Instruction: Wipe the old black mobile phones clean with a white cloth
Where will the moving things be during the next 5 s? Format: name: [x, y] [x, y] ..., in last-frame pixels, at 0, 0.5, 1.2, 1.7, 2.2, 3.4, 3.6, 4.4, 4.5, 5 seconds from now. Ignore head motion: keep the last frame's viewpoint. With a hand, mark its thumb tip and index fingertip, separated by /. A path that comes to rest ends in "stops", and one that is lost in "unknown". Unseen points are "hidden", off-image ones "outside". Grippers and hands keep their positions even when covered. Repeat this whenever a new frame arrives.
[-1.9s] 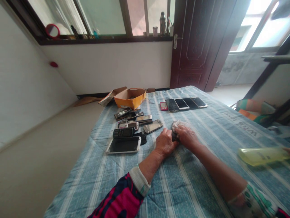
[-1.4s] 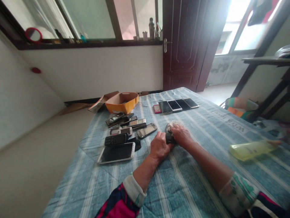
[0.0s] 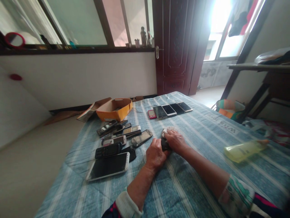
left hand: [168, 150]/[163, 144] [168, 150]/[163, 143] [169, 151]/[163, 143] [170, 150]/[163, 141] [171, 149]/[163, 142] [170, 150]/[163, 142] [171, 150]/[163, 142] [171, 149]/[163, 141] [171, 149]/[163, 140] [171, 150]/[161, 136]

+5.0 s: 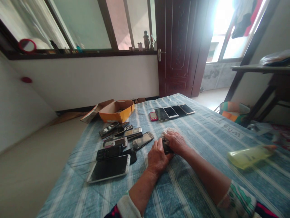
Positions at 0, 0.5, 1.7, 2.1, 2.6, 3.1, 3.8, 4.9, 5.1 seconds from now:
white cloth: [167, 134] [168, 139] [167, 142] [167, 143] [167, 142] [169, 139] [167, 136] [166, 135] [164, 134]
left hand: [172, 153]/[162, 139] [169, 153]/[163, 140] [163, 146]/[166, 145] [161, 144]/[162, 147] [160, 146]/[163, 147] [167, 149]/[163, 144] [168, 153]/[164, 144] stops
right hand: [168, 139]/[164, 139] [166, 151]/[162, 151] [168, 150]/[161, 149] [168, 150]/[161, 150] [168, 149]/[161, 149] [171, 145]/[166, 141] [169, 140]/[164, 137] [168, 137]/[162, 135] [166, 138]/[159, 136]

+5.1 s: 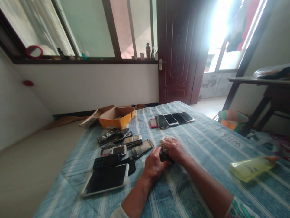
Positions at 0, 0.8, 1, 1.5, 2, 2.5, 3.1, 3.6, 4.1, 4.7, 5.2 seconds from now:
white cloth: [165, 142] [165, 142] [166, 144] [165, 141] [172, 144] [168, 142] [167, 144] [169, 145] [170, 147] [169, 141] [176, 150]
left hand: [169, 163]/[164, 151] [169, 163]/[164, 148] [169, 161]/[163, 150] [168, 163]/[163, 148] [168, 162]/[163, 148] [175, 166]/[171, 149] [168, 161]/[160, 139] [171, 163]/[162, 140] [171, 163]/[163, 142] [172, 164]/[163, 141] [170, 162]/[163, 143]
right hand: [167, 146]/[160, 144] [166, 150]/[161, 148] [165, 154]/[160, 152] [168, 144]/[161, 141] [173, 146]/[170, 145] [169, 147]/[164, 144] [168, 149]/[163, 148] [170, 155]/[167, 156] [172, 154]/[169, 154] [166, 147]/[163, 146] [175, 160]/[171, 157]

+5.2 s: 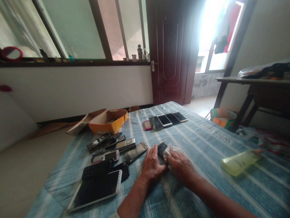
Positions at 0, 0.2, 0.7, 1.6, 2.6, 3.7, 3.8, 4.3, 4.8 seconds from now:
black smartphone: [164, 153] [163, 153] [162, 155] [162, 157] [162, 154] [157, 155] stops
white cloth: [171, 151] [167, 150] [164, 147] [163, 145] [164, 146] [159, 146] [162, 146] [163, 147] [165, 145]
left hand: [165, 165]/[157, 145] [166, 165]/[157, 145] [164, 165]/[157, 145] [163, 162]/[158, 147] [164, 163]/[159, 143] [157, 159]/[151, 145] [159, 159]/[152, 145] stops
right hand: [170, 162]/[165, 160] [166, 158]/[164, 158] [161, 156]/[159, 155] [160, 155]/[158, 155] [163, 155]/[161, 154] [157, 157]/[155, 157] [162, 154]/[159, 154] [160, 158]/[156, 156] [166, 150]/[162, 149]

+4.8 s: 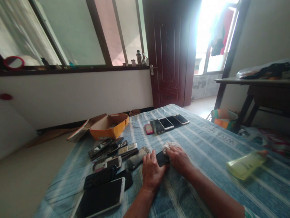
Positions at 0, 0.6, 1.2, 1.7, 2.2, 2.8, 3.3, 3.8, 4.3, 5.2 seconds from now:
white cloth: [169, 148] [160, 155] [166, 154] [167, 155] [165, 154] [161, 150] [162, 149] [159, 151] [165, 150] [170, 148]
left hand: [164, 163]/[155, 151] [156, 172]/[153, 154] [154, 172]/[153, 153] [152, 171]/[151, 154] [152, 169]/[152, 154] [152, 165]/[151, 154] [154, 158]/[152, 153] stops
right hand: [170, 154]/[165, 153] [158, 168]/[155, 168] [164, 164]/[161, 163] [166, 165]/[164, 167] [163, 167]/[161, 166] [160, 159]/[157, 160] [160, 158]/[157, 159] [157, 162]/[153, 162] [164, 159]/[160, 158] [171, 157]/[168, 157]

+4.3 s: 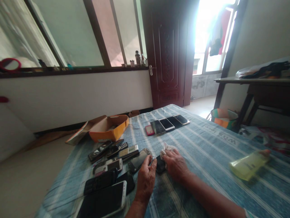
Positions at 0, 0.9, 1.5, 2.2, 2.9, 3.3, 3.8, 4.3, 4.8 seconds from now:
white cloth: [167, 151] [172, 149] [159, 155] [171, 149] [172, 154] [165, 162] [168, 153] stops
right hand: [166, 160]/[162, 160] [173, 158]/[169, 158] [155, 169]/[149, 165] [173, 158]/[169, 157] [173, 165]/[172, 166] [162, 178]/[159, 172] [168, 165]/[165, 164] [166, 162]/[162, 161] [169, 161]/[163, 160]

